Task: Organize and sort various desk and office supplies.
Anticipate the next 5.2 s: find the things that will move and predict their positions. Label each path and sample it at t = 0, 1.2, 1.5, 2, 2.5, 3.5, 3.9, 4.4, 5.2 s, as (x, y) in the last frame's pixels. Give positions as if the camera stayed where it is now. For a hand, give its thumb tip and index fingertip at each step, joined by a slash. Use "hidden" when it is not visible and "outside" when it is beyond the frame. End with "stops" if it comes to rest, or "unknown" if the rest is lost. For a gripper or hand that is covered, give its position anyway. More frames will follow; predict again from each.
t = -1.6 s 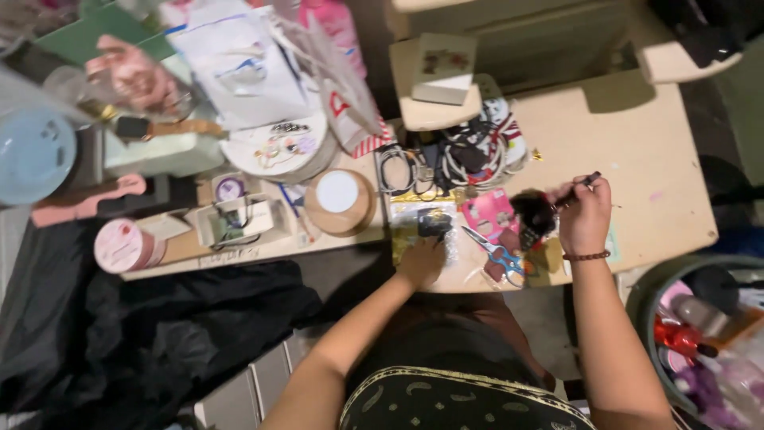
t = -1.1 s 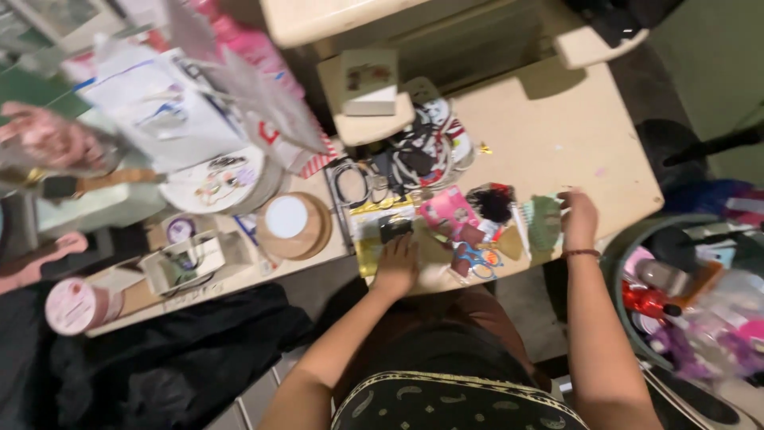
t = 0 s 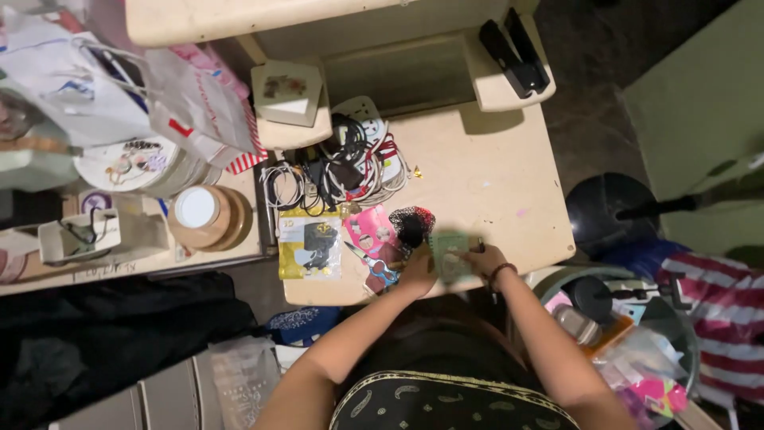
small green spiral notebook: (454, 257) (452, 242) (448, 243) (448, 231) (454, 241) (467, 235) (473, 251) (464, 262) (463, 263)
black pen: (480, 251) (485, 248) (487, 243) (567, 215) (505, 217) (528, 252) (515, 250) (516, 262) (521, 263)
left hand: (436, 268)/(431, 254) (457, 250)/(435, 195) (450, 251)/(446, 204) (389, 223)/(429, 203) (410, 238)/(447, 218) (419, 243)/(452, 224) (439, 265)/(462, 204) (439, 270)/(454, 198) (431, 277)/(458, 200)
right hand: (460, 253)/(464, 258) (460, 234)/(459, 227) (458, 238)/(459, 225) (552, 200)/(544, 186) (489, 212)/(492, 207) (478, 230)/(478, 227) (464, 245)/(464, 236) (473, 244)/(473, 238) (469, 256)/(469, 252)

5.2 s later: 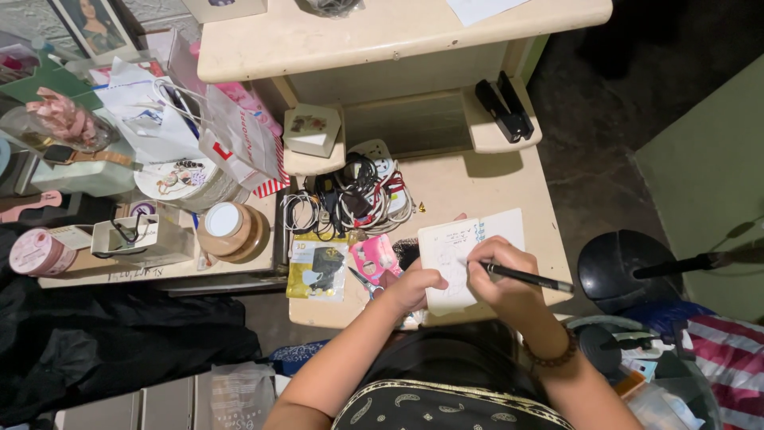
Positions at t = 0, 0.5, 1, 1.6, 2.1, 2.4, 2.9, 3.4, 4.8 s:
black pen: (518, 275) (547, 283) (529, 271) (518, 277) (519, 279) (520, 276) (523, 283) (526, 278) (526, 238)
left hand: (436, 285)/(466, 220) (448, 262)/(471, 220) (435, 244)/(470, 218) (429, 257)/(466, 220) (429, 257)/(465, 221) (429, 258)/(464, 221) (432, 257)/(466, 221) (432, 260)/(464, 221) (429, 244)/(463, 222)
right hand: (472, 267)/(472, 262) (495, 257)/(488, 260) (477, 251)/(481, 262) (461, 265)/(478, 280) (463, 263)/(478, 280) (466, 263)/(482, 283) (471, 261)/(484, 282) (473, 257)/(487, 281) (540, 234)/(530, 195)

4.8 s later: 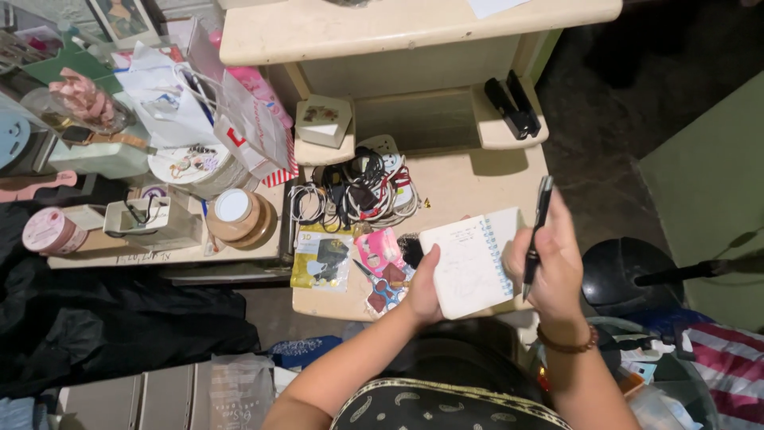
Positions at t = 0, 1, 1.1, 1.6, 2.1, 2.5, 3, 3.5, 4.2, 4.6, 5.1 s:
small green spiral notebook: (470, 264) (508, 357) (514, 368) (545, 377) (545, 349) (526, 330) (513, 329) (495, 256) stops
black pen: (536, 236) (533, 366) (531, 382) (563, 421) (550, 385) hidden hidden hidden (541, 311) (562, 333) (589, 361)
white pen: hidden hidden hidden hidden hidden (478, 361) (513, 324) (470, 275) (477, 277) (545, 309) (571, 371)
left hand: (438, 242)/(472, 222) (487, 333)/(511, 356) (501, 354)/(516, 374) (540, 372)/(548, 354) (541, 350)/(540, 337) (520, 328)/(519, 324) (506, 327)/(505, 325) (469, 272)/(470, 264) (475, 296)/(460, 287) (527, 319)/(525, 310) (487, 289)/(484, 236)
right hand: (551, 232)/(541, 195) (541, 357)/(521, 333) (533, 374)/(517, 353) (538, 402)/(557, 398) (542, 380)/(536, 380) (549, 408)/(555, 411) (555, 358)/(553, 368) (546, 330)/(544, 331) (531, 311)/(528, 332) (538, 297)/(534, 299) (569, 354)/(564, 356)

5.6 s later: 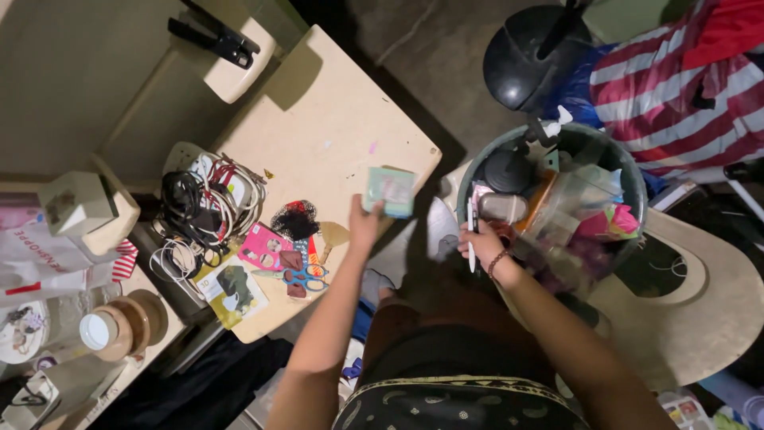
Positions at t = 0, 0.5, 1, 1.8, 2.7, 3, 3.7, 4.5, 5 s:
small green spiral notebook: (390, 191) (363, 193) (290, 185) (243, 34) (228, 13) (226, 14) (215, 7) (224, 12) (224, 12)
black pen: (476, 217) (446, 191) (207, 48) hidden outside outside outside outside outside
white pen: (470, 235) (442, 211) (168, 41) hidden (260, 12) (255, 10) outside stops
black stapler: (215, 35) (215, 35) (156, 20) (345, 117) (359, 117) stops
left hand: (382, 202)/(372, 199) (323, 189)/(347, 177) (275, 201)/(272, 178) (231, 48)/(220, 46) (244, 48)/(233, 22) (242, 52)/(234, 20) (283, 27)/(241, 4) (239, 46)/(226, 47) (239, 132)/(228, 118)
right hand: (463, 231)/(464, 229) (430, 197)/(429, 201) (214, 69)/(215, 14) (359, 146)/(379, 131) outside outside outside outside outside

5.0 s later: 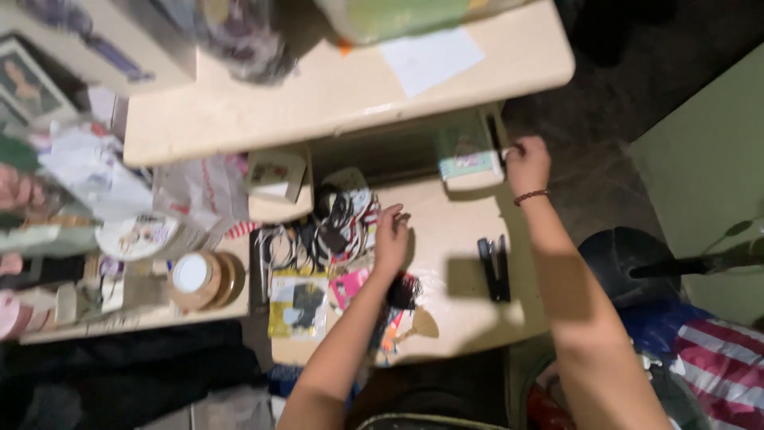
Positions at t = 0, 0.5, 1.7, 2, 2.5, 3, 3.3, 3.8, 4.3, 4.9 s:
black bristle hairbrush: (403, 291) (403, 291) (508, 394) (607, 419) hidden hidden hidden hidden hidden hidden
miniature tan broom keychain: (421, 324) (421, 324) (421, 324) (424, 323) (428, 321) (399, 310) (368, 300) (322, 339) (298, 393) outside
left hand: (402, 221)/(400, 205) (326, 295)/(318, 284) (477, 385)/(493, 363) (468, 359)/(484, 347) (384, 318)/(390, 316) (389, 314)/(394, 300) (364, 301)/(361, 303) (315, 356)/(304, 328) (303, 408)/(311, 393) outside
right hand: (515, 150)/(510, 138) (422, 254)/(421, 251) (511, 387)/(515, 376) (618, 419)/(626, 417) (429, 330)/(424, 319) (416, 303)/(411, 304) (387, 288)/(382, 280) (330, 345)/(326, 336) (302, 358)/(297, 366) outside

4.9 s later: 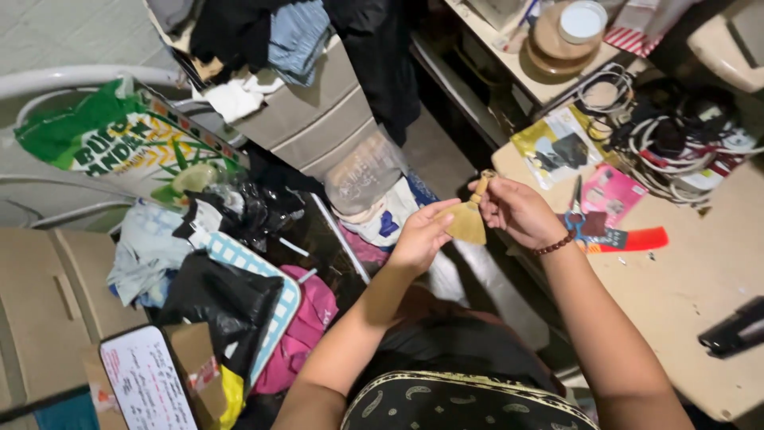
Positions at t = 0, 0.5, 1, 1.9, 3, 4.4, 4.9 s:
miniature tan broom keychain: (468, 219) (384, 139) (374, 108) (396, 146) (388, 176) (405, 168) hidden
beige plastic drawer: (325, 134) (325, 134) (325, 134) (328, 121) (395, 163) (401, 176) (401, 176)
blue and white photo paper pack: hidden hidden hidden hidden (367, 134) (368, 153) (372, 142)
left hand: (450, 217)/(460, 203) (389, 167)/(386, 136) (369, 132)/(376, 134) (338, 136)/(335, 138) (399, 179)/(402, 177) (395, 124)/(392, 129) (407, 102)/(400, 112)
right hand: (490, 185)/(473, 192) (420, 140)/(410, 137) (398, 116)/(397, 113) (416, 142)/(412, 141) (402, 158)/(401, 160) (416, 150)/(413, 154) (397, 161)/(387, 146)

